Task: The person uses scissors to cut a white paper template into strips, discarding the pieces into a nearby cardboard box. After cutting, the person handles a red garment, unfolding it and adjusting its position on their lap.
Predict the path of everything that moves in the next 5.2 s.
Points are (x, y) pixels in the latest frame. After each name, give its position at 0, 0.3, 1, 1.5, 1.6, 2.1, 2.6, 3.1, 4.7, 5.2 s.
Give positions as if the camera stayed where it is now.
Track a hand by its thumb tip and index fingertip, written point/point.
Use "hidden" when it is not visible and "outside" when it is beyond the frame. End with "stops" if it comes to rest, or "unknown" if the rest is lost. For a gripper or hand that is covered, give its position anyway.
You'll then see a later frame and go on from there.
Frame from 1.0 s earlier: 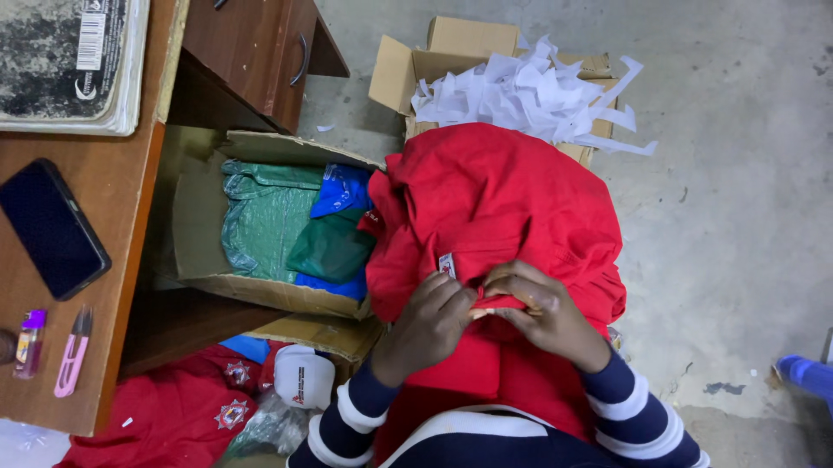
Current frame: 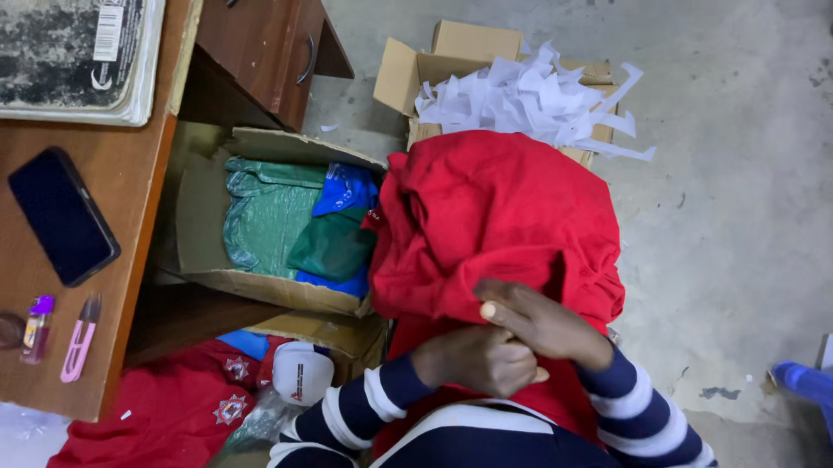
red polo shirt with badge: (495, 221) (494, 221) (481, 241) (477, 239) (473, 238) (411, 83) (360, 99) (358, 162) (527, 296) (505, 284)
left hand: (550, 381)/(516, 376) (470, 361)/(476, 344) (272, 309)/(286, 305) (295, 282)/(295, 272) (271, 261)/(270, 248) (183, 134)/(169, 73) (127, 244)/(140, 227) (143, 266)/(154, 295) (420, 328)/(416, 319) (272, 336)/(269, 325)
right hand: (484, 316)/(502, 327) (479, 290)/(497, 303) (573, 284)/(563, 270) (547, 303)/(546, 289) (533, 304)/(535, 291) (605, 68)/(567, 2) outside/(545, 9) outside unknown

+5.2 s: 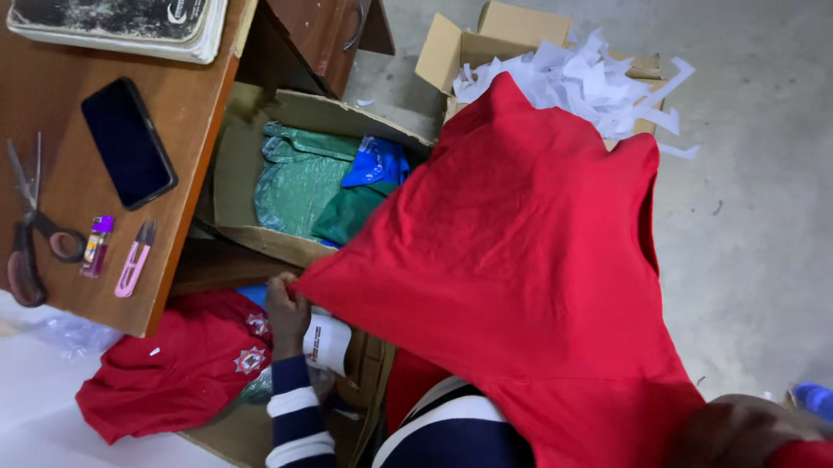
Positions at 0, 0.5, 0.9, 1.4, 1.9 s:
red polo shirt with badge: (527, 266) (514, 232) (515, 202) (526, 182) (517, 228)
left hand: (295, 293)/(294, 281) (263, 241)/(261, 237) (276, 195)/(286, 181) (307, 165)/(296, 188) (369, 234)/(349, 252)

